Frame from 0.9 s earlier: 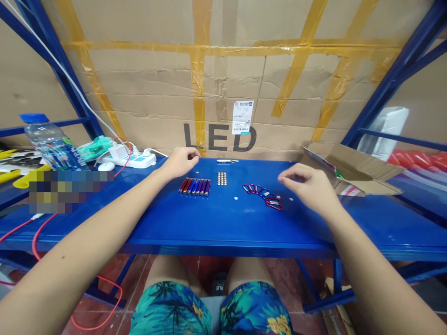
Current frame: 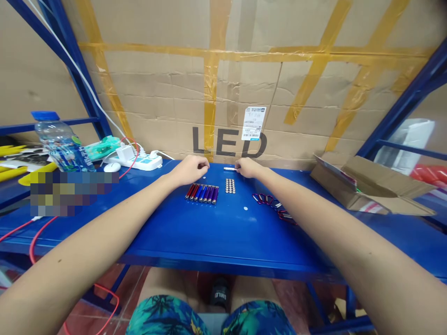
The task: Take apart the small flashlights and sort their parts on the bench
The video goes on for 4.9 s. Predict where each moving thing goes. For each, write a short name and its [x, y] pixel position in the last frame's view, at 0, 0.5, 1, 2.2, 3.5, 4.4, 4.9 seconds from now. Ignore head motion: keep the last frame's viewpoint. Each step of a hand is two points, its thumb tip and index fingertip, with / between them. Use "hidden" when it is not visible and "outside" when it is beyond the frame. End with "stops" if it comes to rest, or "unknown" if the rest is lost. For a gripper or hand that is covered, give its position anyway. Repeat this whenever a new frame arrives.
flashlight end cap with keychain clip: [237, 170] [238, 173] [239, 174] [251, 172] [240, 176] [241, 176] [243, 172]
left hand: [206, 168]/[208, 171] [234, 177]/[232, 176] [231, 178]/[231, 179] [230, 173]/[231, 177] [226, 173]/[233, 177] [225, 175]/[232, 179] [225, 168]/[229, 170]
right hand: [239, 170]/[237, 173] [238, 174]/[236, 177] [240, 175]/[241, 184] [252, 171]/[252, 179] [243, 178]/[243, 182] [242, 176]/[243, 181] [244, 172]/[246, 177]

